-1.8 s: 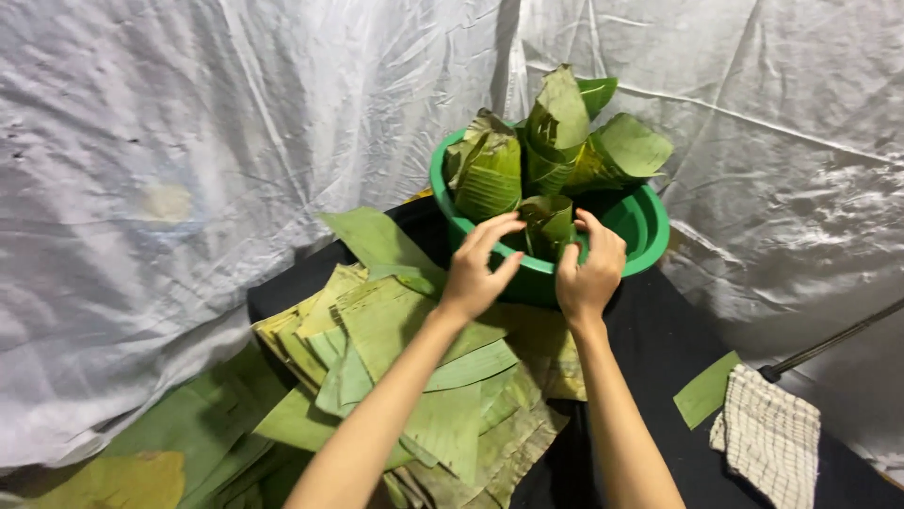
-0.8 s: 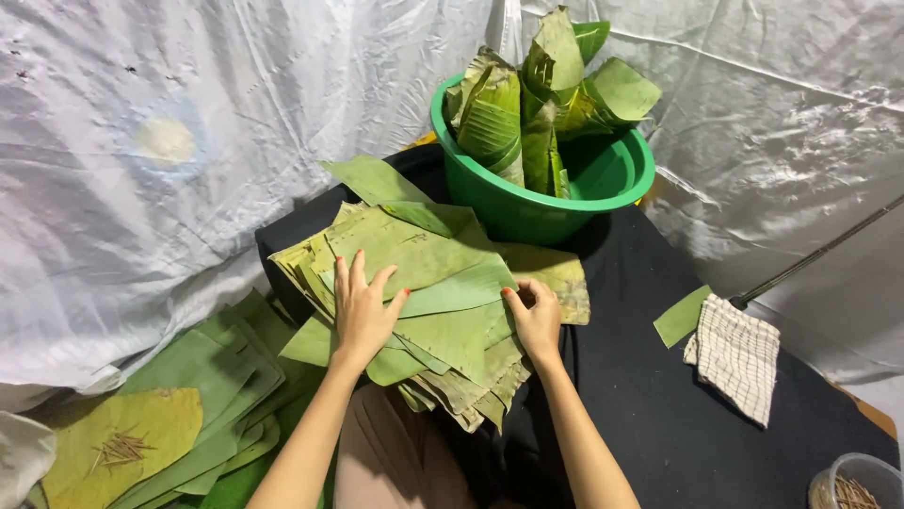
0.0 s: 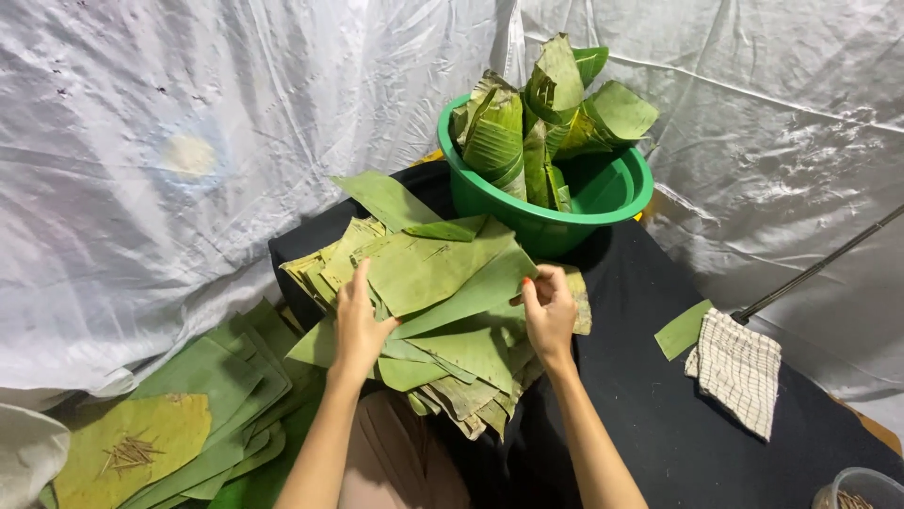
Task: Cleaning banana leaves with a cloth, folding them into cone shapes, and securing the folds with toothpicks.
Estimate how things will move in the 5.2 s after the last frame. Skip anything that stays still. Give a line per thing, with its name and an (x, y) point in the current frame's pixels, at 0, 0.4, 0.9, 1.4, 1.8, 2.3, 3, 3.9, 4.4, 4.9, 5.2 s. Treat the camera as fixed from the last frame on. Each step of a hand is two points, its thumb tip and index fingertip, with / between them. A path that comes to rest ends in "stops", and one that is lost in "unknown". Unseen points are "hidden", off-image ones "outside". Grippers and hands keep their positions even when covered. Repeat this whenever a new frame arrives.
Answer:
green banana leaf piece: (473, 294) (454, 309) (468, 313) (459, 309) (465, 309) (471, 312) (490, 268) (447, 310) (444, 307) (453, 301) (454, 300)
yellowish banana leaf piece: (576, 297) (576, 297) (576, 297) (576, 297) (576, 297) (576, 297) (576, 297) (576, 297) (576, 297) (542, 283) (546, 283)
left hand: (395, 319)/(366, 256) (395, 307)/(391, 300) (412, 336)/(412, 330) (402, 327)/(382, 306) (393, 333)/(369, 296) (411, 340)/(404, 308) (394, 265)/(416, 255) (405, 315)/(393, 300) (395, 304)/(370, 279) (410, 305)/(377, 284) (408, 301)/(379, 291)
right hand: (526, 282)/(528, 275) (518, 296)/(525, 290) (529, 316)/(528, 302) (499, 336)/(510, 323) (513, 326)/(520, 332) (539, 304)/(531, 314) (601, 287)/(592, 271) (503, 331)/(518, 326) (498, 324)/(517, 329) (568, 312)/(580, 302) (571, 306)/(575, 307)

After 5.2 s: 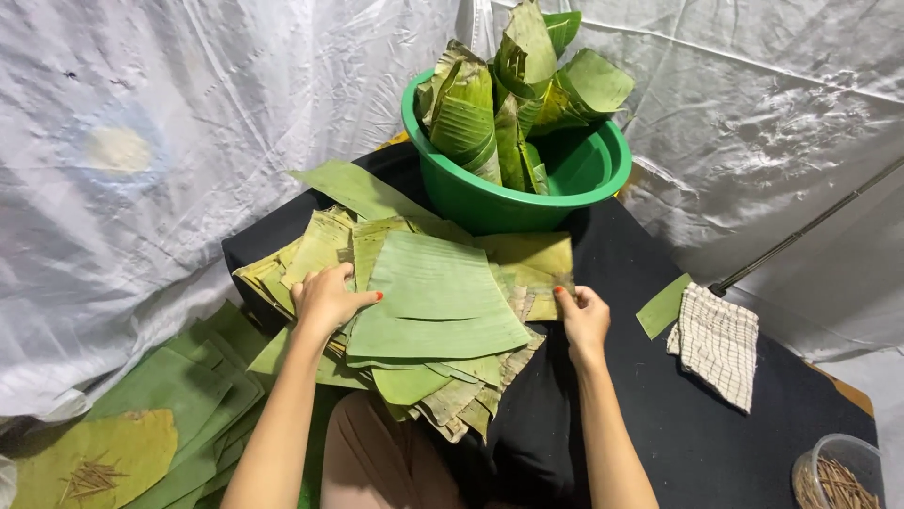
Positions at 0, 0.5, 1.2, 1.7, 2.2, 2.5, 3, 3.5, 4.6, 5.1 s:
green banana leaf piece: (431, 300) (449, 361) (449, 361) (449, 361) (449, 361) (452, 346) (446, 343) (459, 343) (701, 505) (714, 486)
yellowish banana leaf piece: (528, 271) (662, 297) (606, 328) (433, 321) (450, 309) (459, 298) (459, 314) (468, 319) (806, 481) (827, 469)
left hand: (384, 299)/(352, 290) (418, 280)/(387, 245) (447, 261)/(437, 250) (351, 277)/(338, 252) (337, 331)/(366, 302) (358, 345)/(381, 324) (375, 307)/(320, 268) (312, 272)/(347, 284) (614, 421)/(586, 375) (678, 432)/(680, 392)
right hand: (555, 290)/(559, 291) (781, 300)/(780, 279) (709, 280)/(718, 253) (540, 327)/(543, 314) (527, 329)/(529, 330) (523, 322)/(524, 326) (513, 328)/(514, 327) (515, 327)/(511, 317) outside/(750, 508) (763, 441)/(767, 430)

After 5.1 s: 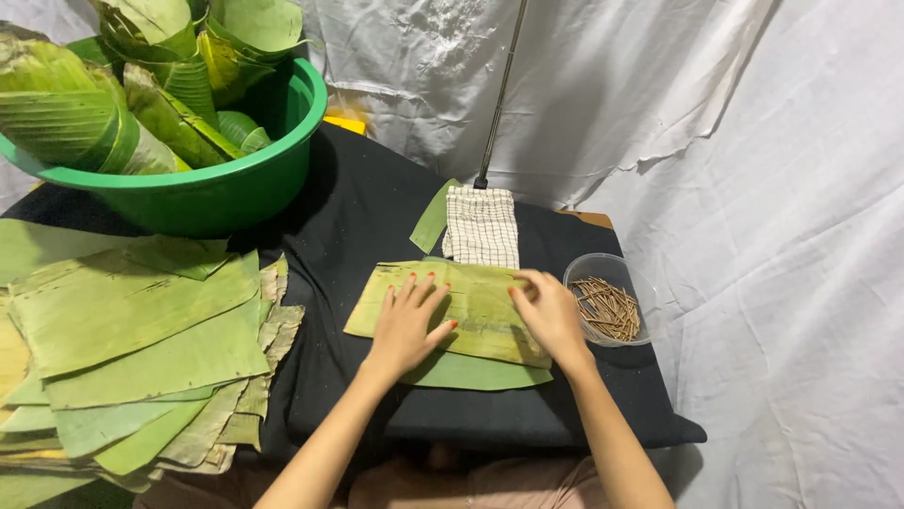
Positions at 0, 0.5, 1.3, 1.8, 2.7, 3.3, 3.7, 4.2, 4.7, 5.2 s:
yellowish banana leaf piece: (459, 311) (449, 311) (456, 319) (448, 316) (439, 314) (451, 314) (457, 283) (441, 324) stops
white checkered cloth: (482, 226) (472, 226) (473, 297) (459, 298) (497, 292) (490, 226) (490, 226) (490, 226) (484, 223) (420, 215)
left hand: (454, 324)/(447, 289) (454, 325)/(442, 291) (424, 319)/(416, 283) (415, 311)/(406, 296) (387, 309)/(360, 280) (380, 304)/(362, 272) (378, 271)/(379, 252) (321, 330)/(350, 326) (359, 312)/(345, 277) (363, 314)/(352, 277)
right hand: (513, 294)/(515, 282) (489, 235)/(497, 228) (443, 327)/(434, 303) (427, 323)/(425, 296) (498, 283)/(484, 269) (475, 292)/(475, 265) (504, 263)/(500, 254) (496, 368)/(487, 354) (468, 245)/(481, 209) (448, 245)/(449, 243)

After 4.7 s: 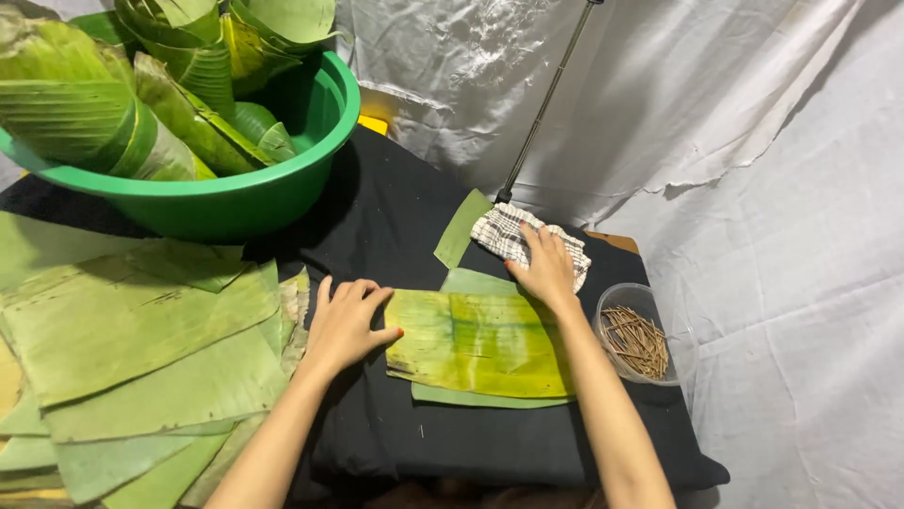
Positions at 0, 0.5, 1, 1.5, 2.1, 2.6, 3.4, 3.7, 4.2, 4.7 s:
green banana leaf piece: (487, 399) (487, 399) (487, 399) (487, 399) (487, 399) (487, 399) (487, 399) (487, 399) (492, 301) (573, 269)
yellowish banana leaf piece: (483, 344) (478, 340) (479, 350) (475, 357) (475, 342) (487, 361) (514, 437) (508, 429) (490, 412) (496, 442)
white checkered cloth: (528, 243) (477, 236) (530, 330) (520, 336) (524, 260) (529, 271) stops
left hand: (402, 333)/(387, 293) (405, 335)/(393, 293) (403, 335)/(390, 292) (403, 336)/(390, 292) (417, 346)/(389, 288) (410, 342)/(394, 314) (380, 363)/(406, 351) (446, 380)/(430, 325) (457, 392)/(439, 338) (442, 374)/(427, 333)
right hand: (509, 264)/(525, 228) (505, 271)/(505, 269) (492, 334)/(514, 306) (489, 337)/(497, 310) (506, 272)/(508, 253) (501, 339)/(512, 306) (544, 399)/(539, 392) (528, 322)/(545, 321) (529, 308)/(539, 304) (642, 237)/(645, 227)

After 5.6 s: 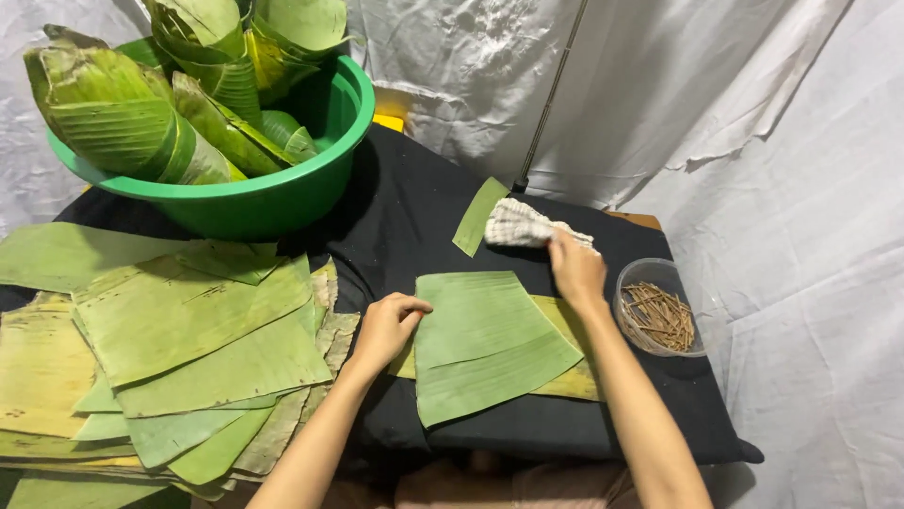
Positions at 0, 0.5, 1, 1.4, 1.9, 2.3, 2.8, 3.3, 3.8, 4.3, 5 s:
green banana leaf piece: (487, 344) (482, 338) (474, 345) (463, 339) (453, 329) (478, 345) (610, 406) (512, 368) (487, 347) (485, 331) (481, 333)
white checkered cloth: (534, 228) (483, 349) (485, 347) (539, 274) (555, 246) (564, 250) (564, 250) (564, 250) (558, 240) (575, 209) (536, 292)
left hand: (416, 316)/(431, 310) (427, 354)/(427, 300) (434, 358)/(427, 301) (431, 357)/(429, 299) (422, 347)/(424, 297) (419, 311)/(415, 284) (433, 300)/(452, 300) (443, 324)/(420, 277) (441, 321)/(417, 273) (442, 327)/(416, 279) (441, 330)/(420, 283)
right hand: (551, 245)/(551, 239) (437, 368)/(435, 322) (448, 355)/(437, 321) (538, 255)/(515, 228) (518, 260)/(521, 246) (524, 292)/(520, 277) (578, 323)/(563, 312) (554, 353)/(535, 335) (550, 237)/(543, 221) (621, 225)/(621, 181) (528, 306)/(536, 280)

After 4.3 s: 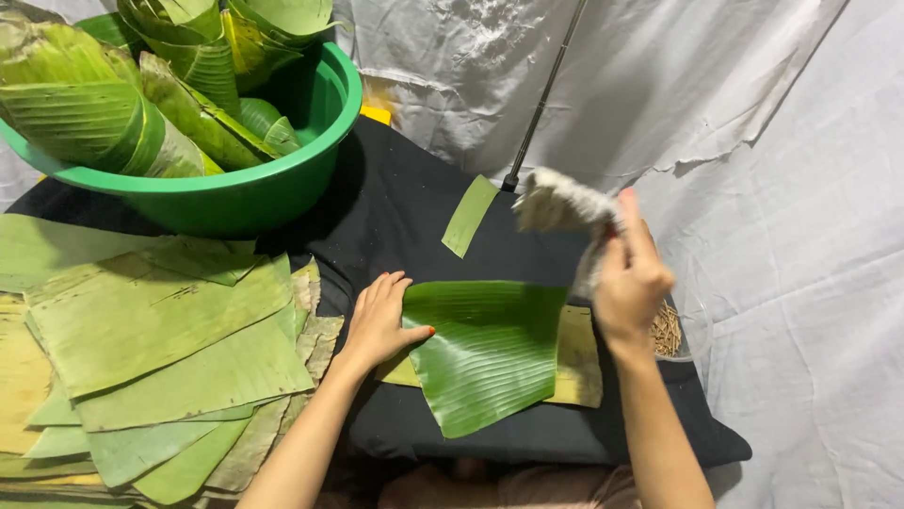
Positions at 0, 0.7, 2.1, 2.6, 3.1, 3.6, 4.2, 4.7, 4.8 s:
green banana leaf piece: (483, 351) (476, 352) (473, 357) (556, 297) (515, 338) (487, 340) (474, 259) (500, 270) (487, 268)
yellowish banana leaf piece: (575, 359) (575, 359) (575, 359) (473, 363) (425, 365) (404, 362) (424, 320) (464, 332) (480, 359)
white checkered cloth: (576, 219) (532, 301) (529, 248) stops
left hand: (433, 334)/(407, 283) (431, 336)/(410, 287) (424, 335)/(405, 278) (418, 323)/(399, 284) (415, 313)/(401, 288) (426, 323)/(423, 298) (404, 287)/(392, 273) (446, 304)/(434, 293) (431, 294)/(428, 283)
right hand: (621, 234)/(623, 189) (520, 312)/(529, 285) (516, 374)/(548, 344) (613, 344)/(622, 317) (550, 349)/(555, 330) (543, 333)/(547, 317) (587, 272)/(543, 266) (497, 310)/(504, 286) (511, 319)/(516, 290)

